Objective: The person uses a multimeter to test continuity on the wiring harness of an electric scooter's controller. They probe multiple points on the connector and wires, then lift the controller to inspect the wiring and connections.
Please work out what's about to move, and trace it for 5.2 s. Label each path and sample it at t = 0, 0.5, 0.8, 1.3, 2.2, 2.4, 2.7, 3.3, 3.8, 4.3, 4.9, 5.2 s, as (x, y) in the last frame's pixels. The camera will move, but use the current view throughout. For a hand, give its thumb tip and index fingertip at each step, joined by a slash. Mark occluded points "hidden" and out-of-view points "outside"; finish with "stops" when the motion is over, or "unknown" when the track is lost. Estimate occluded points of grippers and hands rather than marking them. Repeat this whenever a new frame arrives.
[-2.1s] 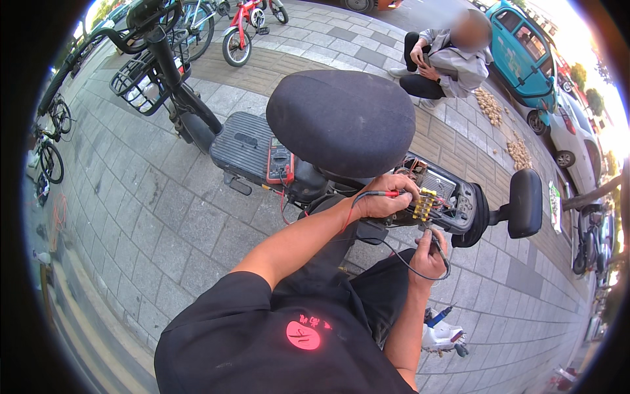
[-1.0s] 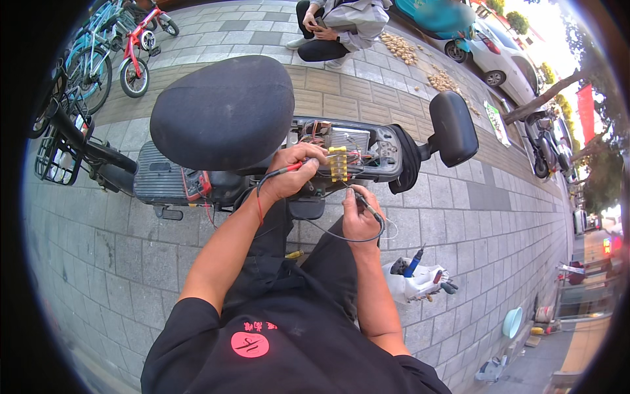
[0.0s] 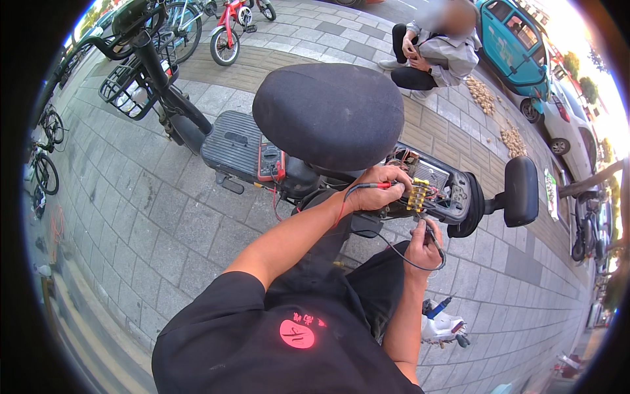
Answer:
red multimeter probe: (380, 185) (380, 185) (380, 185) (381, 185) (378, 185) (373, 183) stops

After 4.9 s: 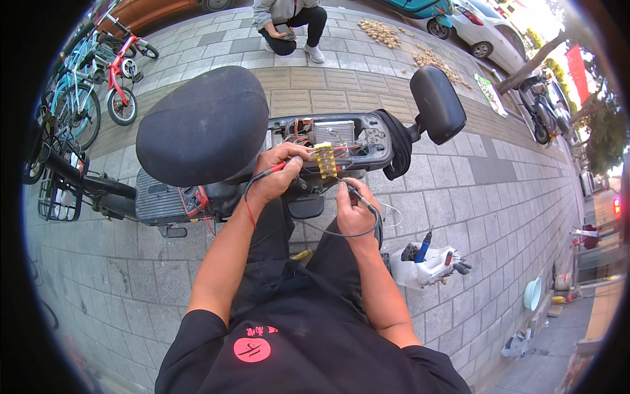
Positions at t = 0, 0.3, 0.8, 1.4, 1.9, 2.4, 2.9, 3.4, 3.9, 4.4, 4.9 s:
red multimeter probe: (276, 168) (276, 168) (282, 168) (289, 164) (289, 165) (289, 166) (289, 166) (279, 167) (273, 166) (285, 163) (285, 164)
black multimeter probe: (356, 194) (356, 193) (361, 189) (363, 187) (363, 188) (364, 188) (369, 189) (370, 191) (365, 190) (375, 187) (376, 187)
right hand: (341, 186)/(345, 181) (340, 187)/(344, 182) (346, 185)/(348, 180) (350, 183)/(352, 177) (349, 183)/(352, 177) (350, 182)/(352, 177) (357, 182)/(353, 176) (352, 179)/(341, 173) (353, 181)/(341, 174) (364, 177)/(349, 171) (363, 177)/(348, 172)

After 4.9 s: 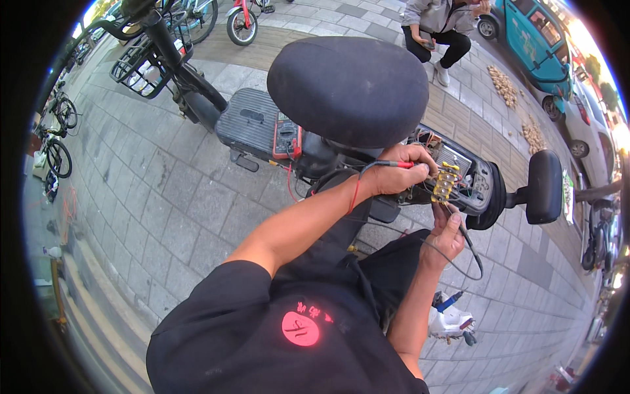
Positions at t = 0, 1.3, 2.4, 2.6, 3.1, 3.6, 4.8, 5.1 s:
black multimeter probe: (462, 229) (456, 228) (457, 229) (456, 230) (456, 230) (459, 227) (463, 226) (476, 213)
left hand: (424, 171)/(432, 172) (424, 170)/(429, 168) (424, 166)/(424, 165) (423, 165)/(423, 165) (426, 164)/(423, 164) (433, 169)/(431, 167) (435, 160)/(432, 159) (427, 156)/(425, 157)
right hand: (457, 214)/(446, 203) (449, 213)/(438, 203) (449, 213)/(439, 202) (449, 214)/(438, 203) (449, 213)/(438, 202) (454, 213)/(441, 202) (455, 205)/(443, 196) (462, 201)/(450, 195)

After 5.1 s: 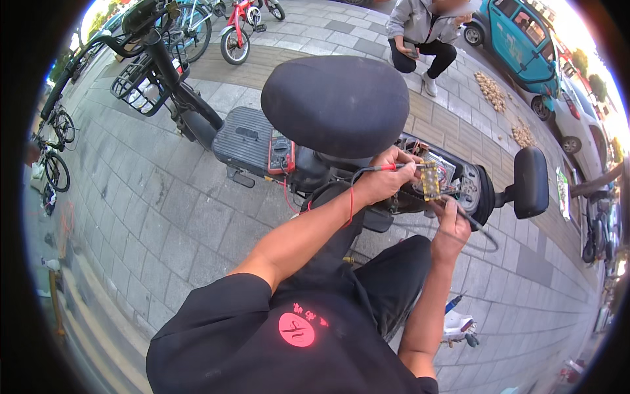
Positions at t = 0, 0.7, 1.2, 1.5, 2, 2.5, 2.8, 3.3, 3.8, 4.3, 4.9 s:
black multimeter probe: (465, 215) (451, 217) (447, 223) (453, 219) (450, 219) (458, 219) (454, 220) (455, 219) (457, 221) (451, 223) (455, 219)

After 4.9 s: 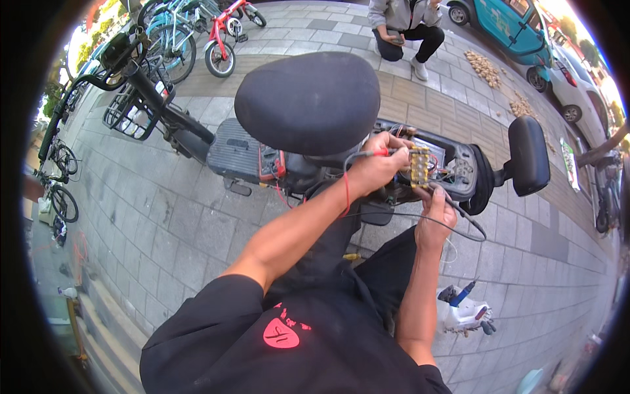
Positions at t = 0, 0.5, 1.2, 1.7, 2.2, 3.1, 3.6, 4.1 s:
red multimeter probe: (379, 153) (380, 151) (380, 154) (378, 153) (378, 157) (330, 249) (268, 249) (206, 181)
black multimeter probe: (452, 203) (451, 202) (453, 205) (452, 206) (451, 208) (382, 233) (292, 230) (206, 175)
left hand: (407, 149)/(406, 151) (410, 152)/(408, 152) (407, 149)/(404, 152) (405, 152)/(405, 153) (407, 155)/(404, 156) (345, 246)/(366, 230) (289, 242)/(300, 224) (214, 162)/(217, 157)
right hand: (441, 189)/(429, 182) (441, 194)/(430, 188) (439, 192)/(428, 185) (440, 194)/(429, 187) (439, 195)/(428, 188) (383, 239)/(385, 221) (326, 230)/(326, 216) (300, 224)/(303, 203)

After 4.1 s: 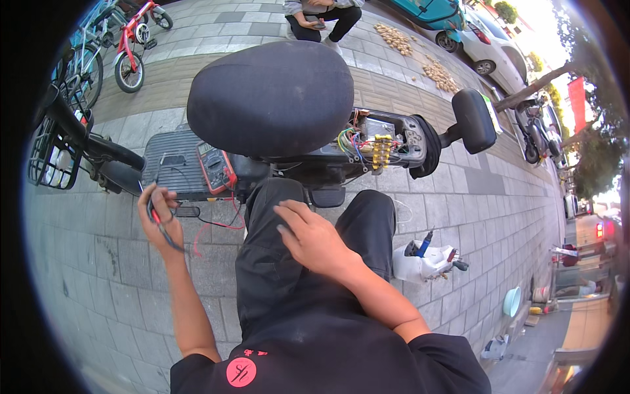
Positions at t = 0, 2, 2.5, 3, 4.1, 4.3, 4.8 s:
yellow terminal block: (381, 153) (381, 153) (381, 153) (380, 150) (392, 137) stops
right hand: (282, 230)/(279, 207) (317, 243)/(318, 228) (400, 181)/(392, 179) (395, 147)/(395, 134) (381, 161)/(376, 155) (402, 132)/(397, 126) (384, 128)/(388, 130)

